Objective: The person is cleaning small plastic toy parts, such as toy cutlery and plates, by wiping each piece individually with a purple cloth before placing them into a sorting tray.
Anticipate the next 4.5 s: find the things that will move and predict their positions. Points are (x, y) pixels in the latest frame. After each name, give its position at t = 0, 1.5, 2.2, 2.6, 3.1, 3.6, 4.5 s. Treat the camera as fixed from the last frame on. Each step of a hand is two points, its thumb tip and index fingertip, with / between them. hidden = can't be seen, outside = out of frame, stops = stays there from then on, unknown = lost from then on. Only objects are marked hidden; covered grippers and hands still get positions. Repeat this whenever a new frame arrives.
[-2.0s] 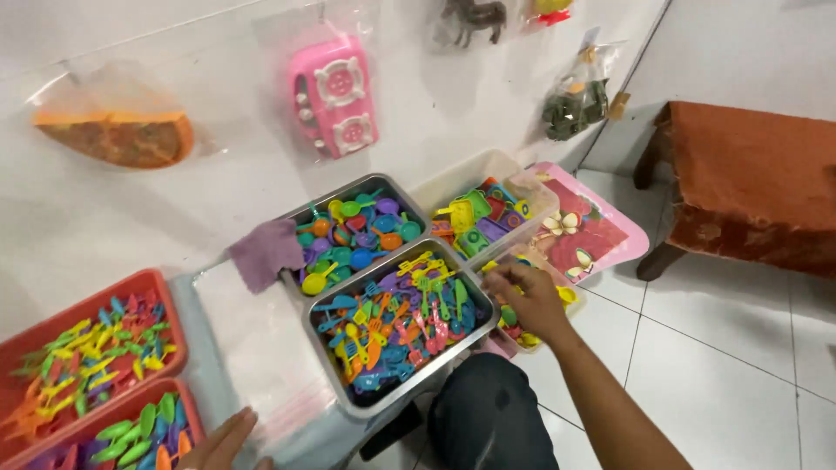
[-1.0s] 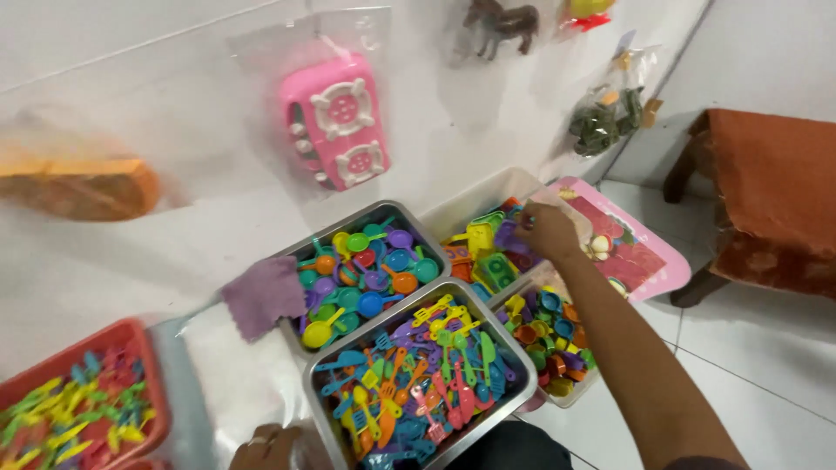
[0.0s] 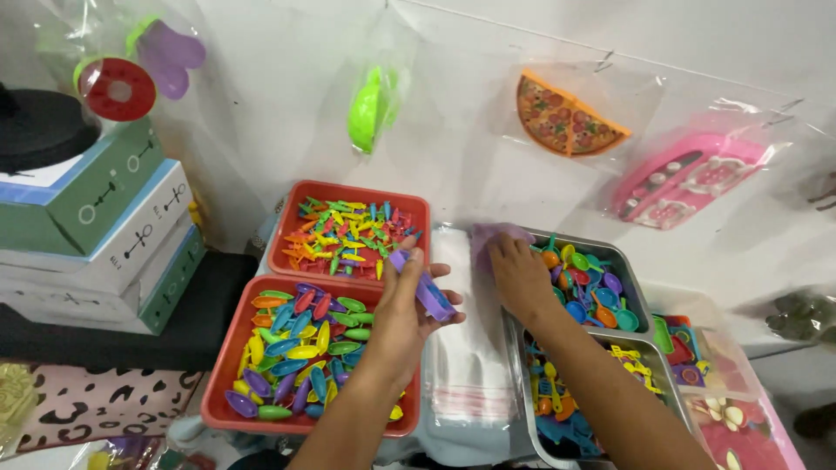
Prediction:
purple toy stove with blue burners: (423, 285) (463, 310) (462, 320) (459, 299) (468, 299) hidden hidden
purple cloth: (494, 242) (506, 331) (545, 304) (484, 328) (484, 333) (494, 326) (488, 332)
left hand: (412, 250)/(411, 239) (493, 327)/(476, 316) (439, 265)/(474, 273) (429, 270)/(482, 263) (439, 272)/(491, 263) (457, 287)/(499, 285) (460, 275)/(495, 266)
right hand: (504, 272)/(493, 246) (520, 330)/(518, 330) (539, 315)/(538, 300) (475, 370)/(474, 322) (474, 370)/(476, 322) (479, 357)/(483, 310) (472, 387)/(473, 320)

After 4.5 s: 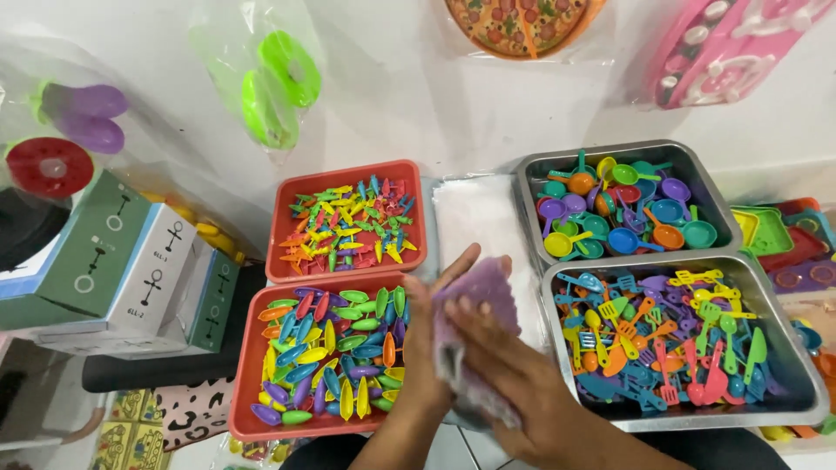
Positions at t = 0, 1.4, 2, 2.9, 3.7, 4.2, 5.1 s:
purple toy stove with blue burners: hidden (398, 304) (409, 306) (427, 309) (420, 311) (419, 314) (410, 320)
purple cloth: (475, 333) (439, 353) (464, 329) (459, 368) (464, 368) (458, 377) (476, 356)
left hand: (405, 286)/(474, 244) (341, 259)/(404, 222) (386, 308)/(474, 255) (369, 273)/(444, 236) (356, 273)/(424, 231) (355, 275)/(427, 232) (361, 291)/(424, 237)
right hand: (472, 403)/(448, 328) (452, 417)/(422, 348) (455, 386)/(434, 321) (453, 392)/(440, 347) (457, 378)/(446, 347) (457, 392)/(444, 366) (474, 381)/(496, 318)

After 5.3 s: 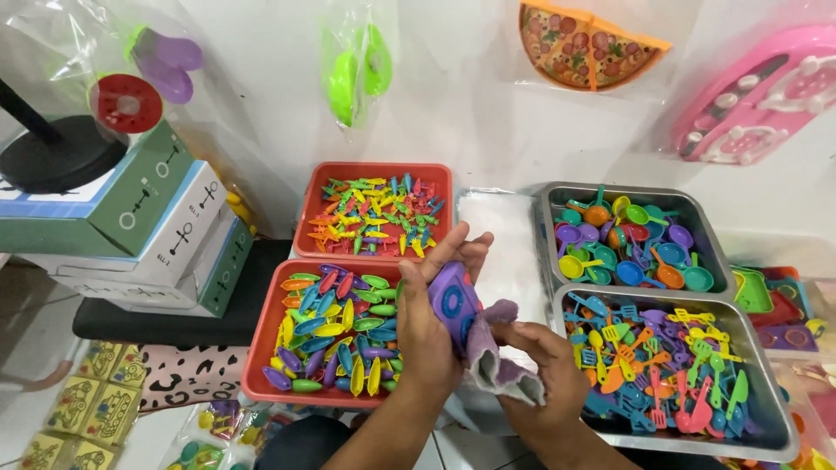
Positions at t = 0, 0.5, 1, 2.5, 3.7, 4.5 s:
purple toy stove with blue burners: (455, 305) (461, 301) (472, 289) (444, 297) (495, 313) (486, 273)
purple cloth: (498, 356) (484, 371) (482, 355) (472, 360) (544, 346) (588, 272)
left hand: (403, 264)/(468, 228) (399, 266)/(482, 230) (433, 280)/(504, 245) (380, 254)/(436, 237) (494, 272)/(519, 275) (447, 251)/(498, 264)
right hand: (486, 375)/(524, 327) (472, 386)/(473, 351) (462, 385)/(499, 324) (474, 370)/(465, 343) (538, 341)/(538, 318) (619, 262)/(613, 267)

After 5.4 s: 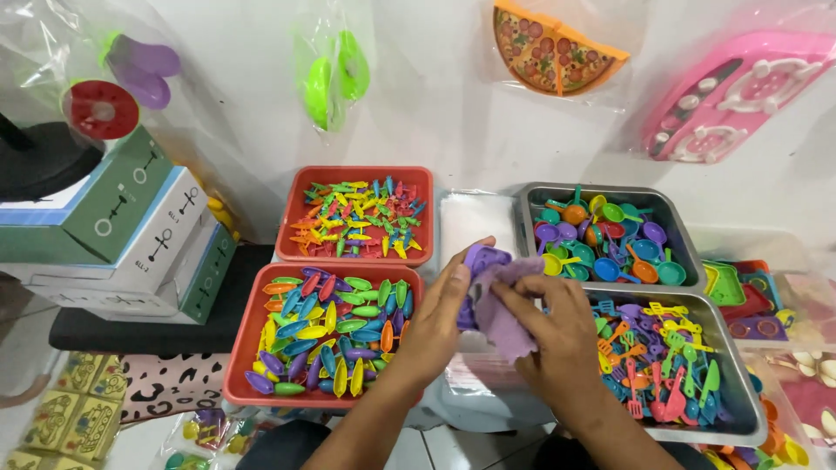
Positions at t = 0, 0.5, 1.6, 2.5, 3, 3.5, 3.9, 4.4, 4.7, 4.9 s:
purple toy stove with blue burners: (478, 278) (480, 271) (486, 272) (493, 304) (484, 293) (482, 273) (486, 274) (471, 276) (489, 265) (490, 274)
purple cloth: (508, 308) (505, 314) (505, 315) (541, 305) (536, 308) (503, 321) (508, 322) (539, 311) (495, 313) (512, 313)
left hand: (460, 269)/(490, 240) (461, 272)/(489, 241) (474, 284)/(499, 253) (480, 284)/(510, 294) (473, 278)/(500, 255) (458, 279)/(471, 270) (470, 278)/(502, 255) (446, 261)/(470, 257) (467, 278)/(487, 255) (477, 286)/(499, 253)
right hand: (516, 331)/(496, 286) (524, 344)/(491, 296) (513, 342)/(495, 283) (526, 323)/(529, 273) (526, 318)/(519, 279) (499, 346)/(480, 300) (489, 333)/(491, 290) (544, 291)/(546, 275) (503, 335)/(489, 298) (514, 331)/(500, 284)

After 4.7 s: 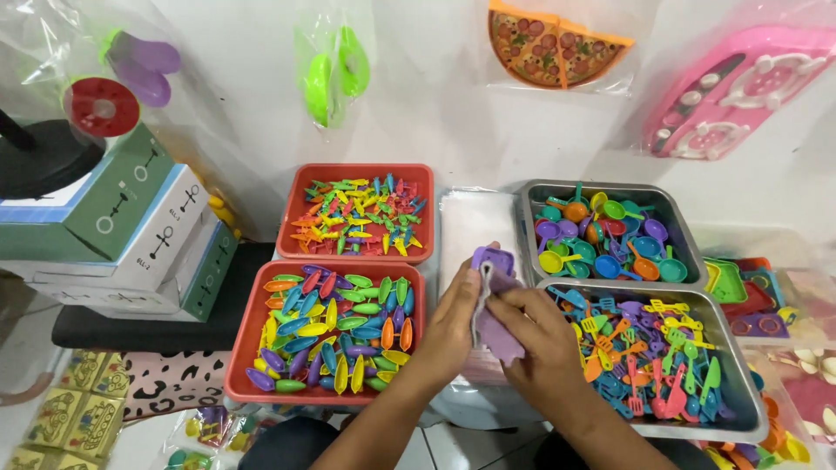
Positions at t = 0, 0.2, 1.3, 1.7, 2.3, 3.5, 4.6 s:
purple toy stove with blue burners: (491, 265) (493, 275) (472, 279) (476, 275) (474, 274) (473, 285) (480, 288)
purple cloth: (498, 313) (515, 314) (520, 314) (506, 312) (508, 328) (524, 326) (513, 310)
left hand: (469, 279)/(490, 256) (479, 286)/(501, 253) (448, 270)/(475, 232) (456, 270)/(481, 235) (449, 268)/(479, 231) (449, 269)/(484, 240) (460, 275)/(482, 261)
right hand: (506, 336)/(492, 298) (516, 332)/(502, 285) (543, 332)/(519, 285) (520, 337)/(492, 293) (529, 359)/(498, 308) (535, 336)/(501, 301) (521, 342)/(496, 298)

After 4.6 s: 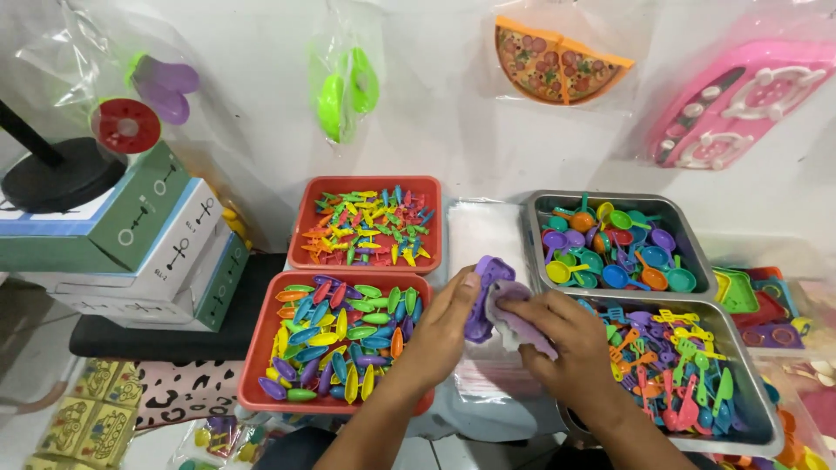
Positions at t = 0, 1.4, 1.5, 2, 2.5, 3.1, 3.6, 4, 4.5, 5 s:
purple toy stove with blue burners: (486, 295) (503, 316) (501, 317) (491, 320) (451, 279) (457, 280) (457, 290) (468, 281) (460, 279) (505, 321)
purple cloth: (519, 317) (530, 310) (518, 319) (531, 308) (476, 345) (480, 340) (492, 322) (489, 338) (496, 338) (613, 308)
left hand: (467, 282)/(488, 269) (499, 298)/(518, 267) (480, 310)/(487, 298) (481, 299)/(503, 284) (405, 268)/(453, 236) (422, 280)/(459, 250) (423, 276)/(472, 249) (432, 273)/(473, 250) (459, 269)/(472, 239) (517, 315)/(509, 274)
right hand: (527, 349)/(502, 305) (522, 330)/(524, 286) (513, 342)/(510, 303) (530, 332)/(526, 283) (472, 381)/(460, 330) (478, 378)/(455, 327) (490, 357)/(476, 299) (487, 379)/(459, 327) (505, 376)/(473, 336) (621, 281)/(622, 279)

